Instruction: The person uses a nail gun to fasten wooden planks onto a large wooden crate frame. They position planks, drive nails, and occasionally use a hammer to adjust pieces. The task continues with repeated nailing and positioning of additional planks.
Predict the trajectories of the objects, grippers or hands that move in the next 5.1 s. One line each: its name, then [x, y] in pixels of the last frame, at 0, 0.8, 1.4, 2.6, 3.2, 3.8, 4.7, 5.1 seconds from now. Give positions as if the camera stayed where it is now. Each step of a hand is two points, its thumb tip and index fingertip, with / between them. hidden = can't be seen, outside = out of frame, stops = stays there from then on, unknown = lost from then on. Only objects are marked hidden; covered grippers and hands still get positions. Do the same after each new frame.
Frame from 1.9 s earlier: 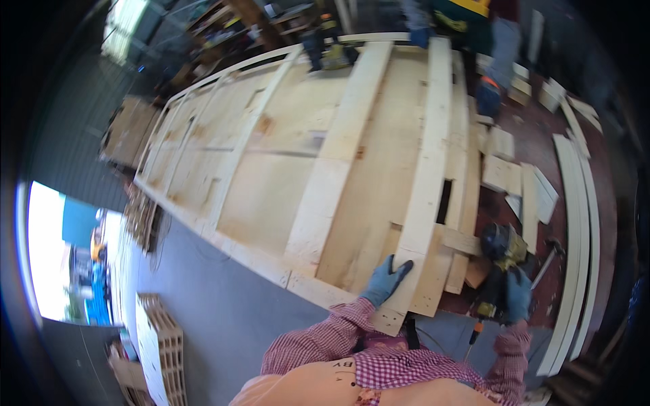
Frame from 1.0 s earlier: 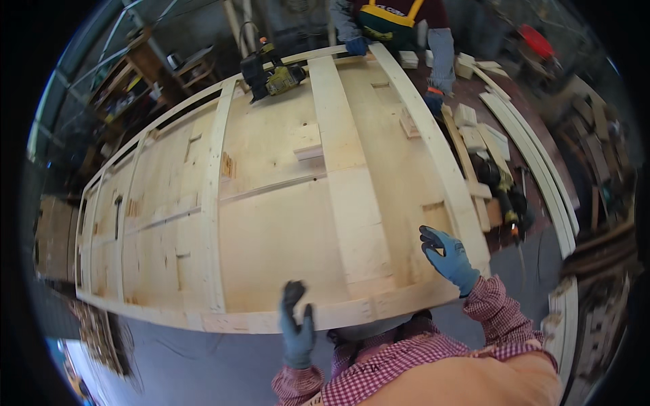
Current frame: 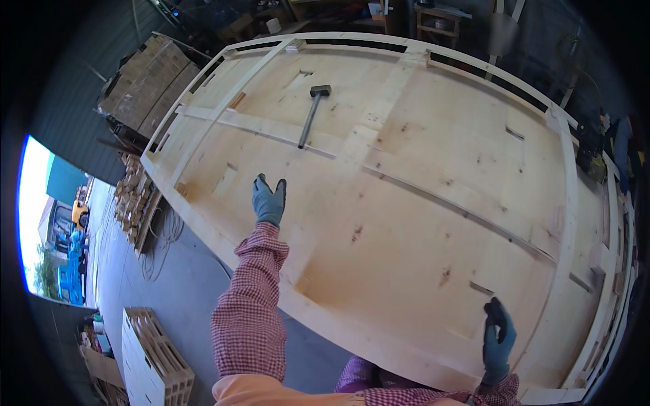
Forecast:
short sledgehammer with grey handle: [313, 112] [311, 91] [502, 145] hidden [628, 265] [619, 268] [619, 268] hidden
left hand: [281, 180]/[260, 175] [304, 99]/[303, 101] [442, 186]/[503, 211] [585, 343]/[591, 325] [583, 343]/[589, 326] [580, 343]/[587, 327] [605, 282]/[607, 265] [604, 274]/[604, 260]
right hand: [490, 321]/[495, 301] [404, 338]/[414, 326] [467, 372]/[475, 353] unknown

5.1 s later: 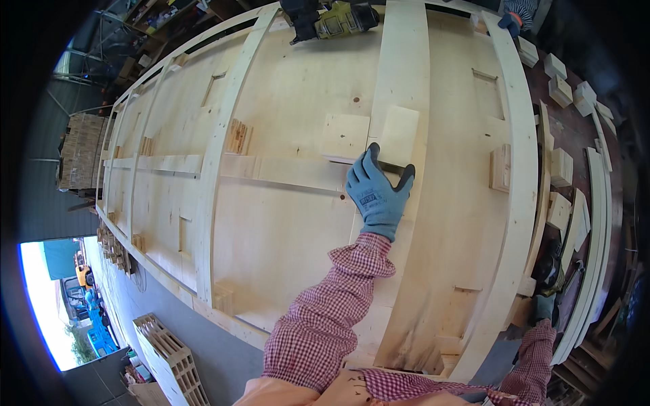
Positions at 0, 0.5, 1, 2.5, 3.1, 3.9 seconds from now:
yellow and black coil nail gun: [546, 272] [549, 269] [562, 323] [359, 180] outside outside
left hand: [409, 172]/[371, 148] [407, 173]/[370, 150] [407, 170]/[371, 149] [382, 244]/[376, 214] [378, 234]/[375, 212] [437, 328]/[433, 311]
right hand: [539, 297]/[555, 288] [538, 289]/[553, 287] [556, 312]/[559, 307] [481, 167]/[469, 162] [544, 353]/[542, 335] [532, 385]/[541, 374]

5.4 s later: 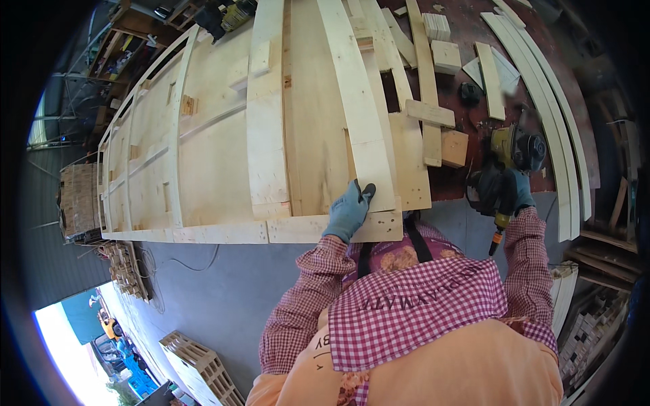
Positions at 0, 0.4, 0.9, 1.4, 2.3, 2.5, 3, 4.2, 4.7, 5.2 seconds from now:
yellow and black coil nail gun: [505, 167] [502, 170] [502, 167] [506, 167] [506, 165] [507, 167] [504, 167] [497, 214] [506, 245] [467, 169]
long narrow wooden plank: [353, 76] [355, 91] [347, 82] [341, 58] [346, 56] [351, 57] [356, 69] [363, 93] stops
left hand: [369, 189]/[357, 187] [366, 191]/[356, 185] [374, 189]/[358, 191] [382, 184]/[365, 174] [381, 184]/[362, 172] [380, 185]/[360, 173] [377, 189]/[356, 176] [354, 176]/[349, 168] [335, 132]/[347, 132] [271, 206]/[254, 189]
right hand: [501, 183]/[504, 179] [499, 185]/[503, 179] [501, 177]/[502, 171] [498, 171]/[498, 168] [502, 171]/[503, 171] [498, 174]/[500, 171] [498, 179]/[501, 178] [495, 230]/[498, 219] [504, 259]/[508, 244] [491, 216]/[489, 211]

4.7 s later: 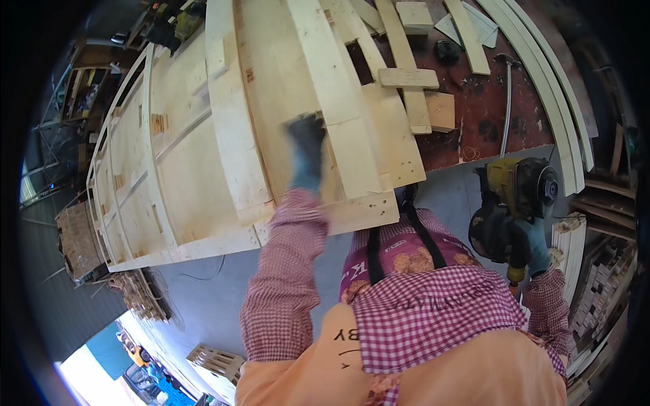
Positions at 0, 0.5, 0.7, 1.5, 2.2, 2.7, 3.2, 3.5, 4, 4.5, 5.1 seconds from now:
yellow and black coil nail gun: [513, 208] [461, 133] [367, 118] [311, 152] [329, 124] [335, 140] [321, 134] [299, 146] [310, 142] [319, 143] [302, 158]
left hand: [307, 116]/[322, 114] [251, 212]/[231, 196] [258, 252]/[233, 235] [271, 284]/[249, 276] [277, 249]/[256, 230] [279, 273]/[260, 258] [286, 242]/[268, 224] [284, 247]/[266, 231] [283, 252]/[265, 235] [284, 246]/[266, 227] [286, 244]/[270, 225]
right hand: [514, 224]/[515, 207] [497, 186]/[494, 179] [424, 176]/[420, 159] [338, 174]/[328, 143] [358, 163]/[360, 122] [350, 167]/[355, 131] [363, 169]/[356, 127] [349, 165]/[348, 133] [345, 161]/[352, 138] [348, 170]/[351, 149] [343, 178]/[358, 155]

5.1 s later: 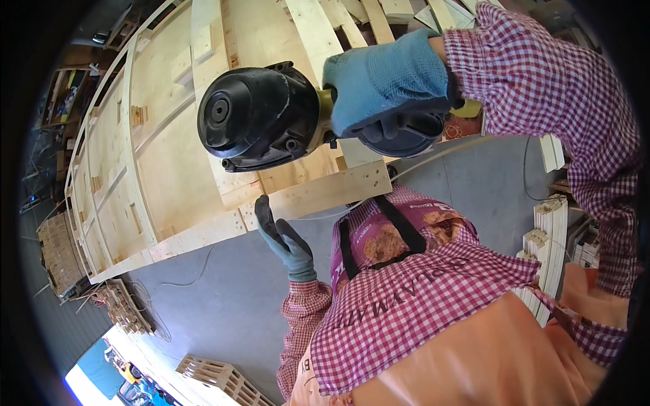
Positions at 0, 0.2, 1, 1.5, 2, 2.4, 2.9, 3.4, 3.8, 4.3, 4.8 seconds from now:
yellow and black coil nail gun: [300, 117] [315, 107] [461, 142] [462, 153] [460, 145] [444, 167] [474, 68] [466, 45] [484, 33] outside [493, 37]
left hand: [277, 221]/[259, 203] [275, 222]/[256, 204] [294, 169]/[270, 150] [294, 168]/[271, 152] [290, 168]/[268, 152] [287, 172]/[269, 155] [313, 160]/[285, 137] [344, 155]/[325, 137] [343, 160]/[331, 148] [334, 155]/[321, 143] [337, 162]/[329, 151]
right hand: [345, 132]/[354, 117] [354, 131]/[360, 113] [489, 188]/[477, 174] [480, 195]/[474, 185] [483, 196]/[474, 181] [468, 213]/[461, 192] [505, 119]/[495, 103] [485, 70]/[480, 58] [511, 61]/[502, 51] outside [499, 43]/[496, 44]

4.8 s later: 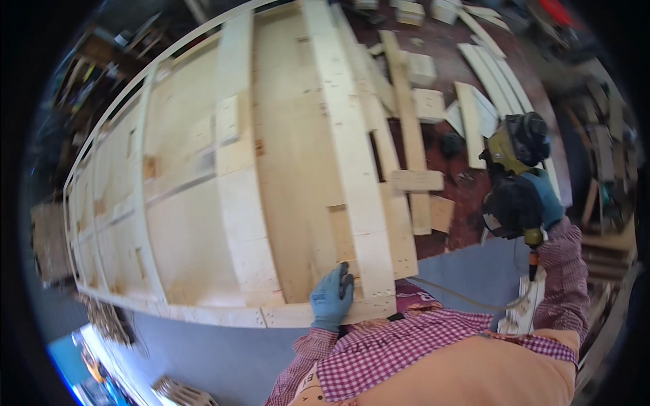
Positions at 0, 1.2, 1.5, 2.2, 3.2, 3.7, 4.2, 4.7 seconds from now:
yellow and black coil nail gun: [516, 173] [508, 173] [504, 191] hidden hidden hidden hidden hidden
left hand: [350, 279]/[344, 267] [351, 274]/[344, 261] [354, 278]/[346, 263] [222, 347]/[209, 343] [190, 391]/[188, 391] [148, 361]/[146, 360] [120, 347]/[120, 345] [98, 320]/[96, 318]
right hand: [520, 180]/[517, 178] [498, 183]/[514, 176] [472, 193]/[484, 179] [255, 283]/[243, 268] [165, 368]/[161, 364] [120, 336]/[118, 333] [106, 322]/[105, 319] [85, 280]/[83, 275]

